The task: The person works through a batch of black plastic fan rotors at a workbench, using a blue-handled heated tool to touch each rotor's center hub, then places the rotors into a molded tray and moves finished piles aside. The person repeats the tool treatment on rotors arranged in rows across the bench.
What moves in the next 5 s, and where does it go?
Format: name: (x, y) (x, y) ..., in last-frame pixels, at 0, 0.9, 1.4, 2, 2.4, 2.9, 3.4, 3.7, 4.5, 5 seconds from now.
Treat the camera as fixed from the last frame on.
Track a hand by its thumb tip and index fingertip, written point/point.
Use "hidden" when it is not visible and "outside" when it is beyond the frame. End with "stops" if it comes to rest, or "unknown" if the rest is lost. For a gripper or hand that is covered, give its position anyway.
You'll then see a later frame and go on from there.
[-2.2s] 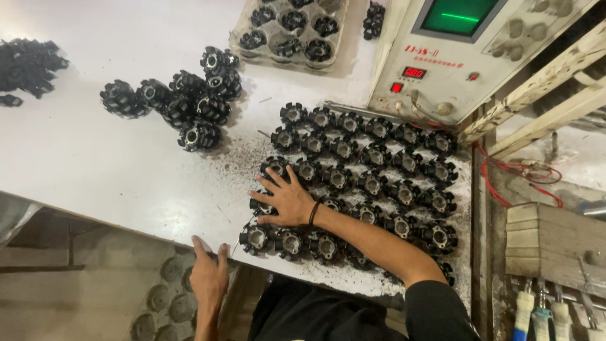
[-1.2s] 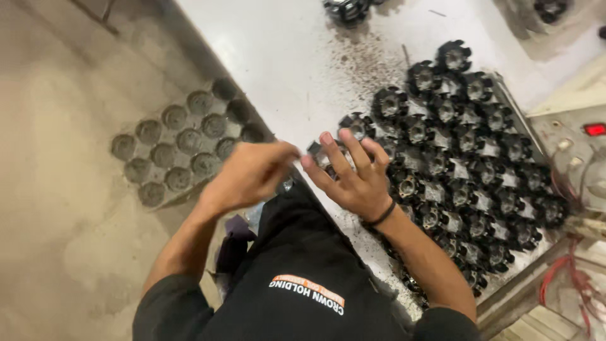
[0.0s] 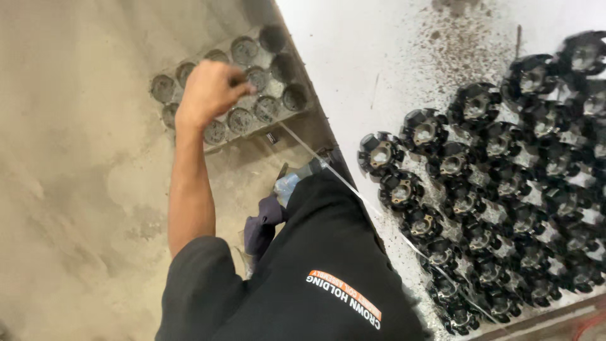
thin silver solder wire: (327, 167) outside hidden hidden hidden hidden hidden hidden hidden hidden
left hand: (254, 88)/(243, 86) (407, 339)/(396, 336) outside outside outside (439, 309)/(455, 319) (423, 313)/(437, 319) (477, 331)/outside (463, 299)/(477, 305) (468, 303)/(483, 311)
right hand: (493, 319)/(503, 306) outside outside outside outside outside outside outside outside outside

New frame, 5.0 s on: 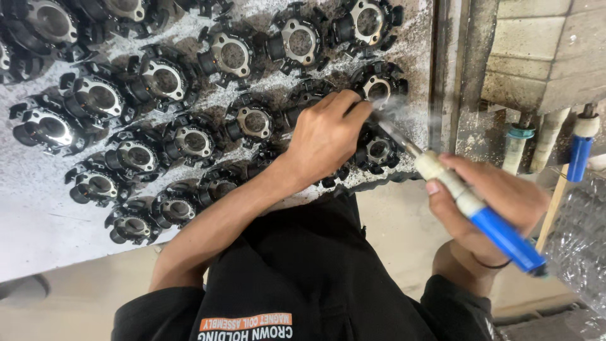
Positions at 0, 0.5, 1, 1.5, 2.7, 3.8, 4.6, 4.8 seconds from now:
soldering iron with blue and cream handle: (445, 180) (458, 122) (446, 108) (469, 36) outside outside outside (399, 7)
thin silver solder wire: hidden hidden hidden (203, 170) hidden (203, 143) (220, 144) (201, 193)
left hand: (350, 123)/(364, 109) (321, 39)/(345, 22) (348, 59)/(352, 46) outside unknown
right hand: (439, 181)/(451, 157) (463, 131)/(488, 114) (432, 99)/(451, 74) (472, 48)/(481, 23) outside outside outside (402, 3)/outside

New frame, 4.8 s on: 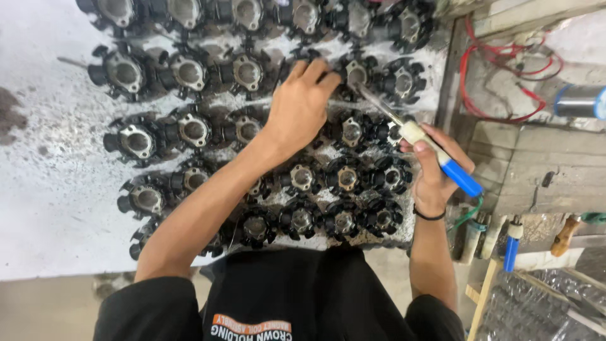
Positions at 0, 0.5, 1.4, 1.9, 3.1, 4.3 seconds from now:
soldering iron with blue and cream handle: (418, 137) (413, 140) (402, 205) (402, 195) (385, 253) (382, 300)
left hand: (316, 81)/(331, 72) (325, 93)/(338, 86) (318, 151)/(333, 140) (330, 146)/(336, 140) (327, 202)/(335, 190) (316, 246)/(325, 233)
right hand: (424, 139)/(428, 121) (413, 142)/(420, 125) (406, 211)/(411, 194) (401, 202)/(412, 184) (385, 253)/(395, 237) (379, 302)/(389, 285)

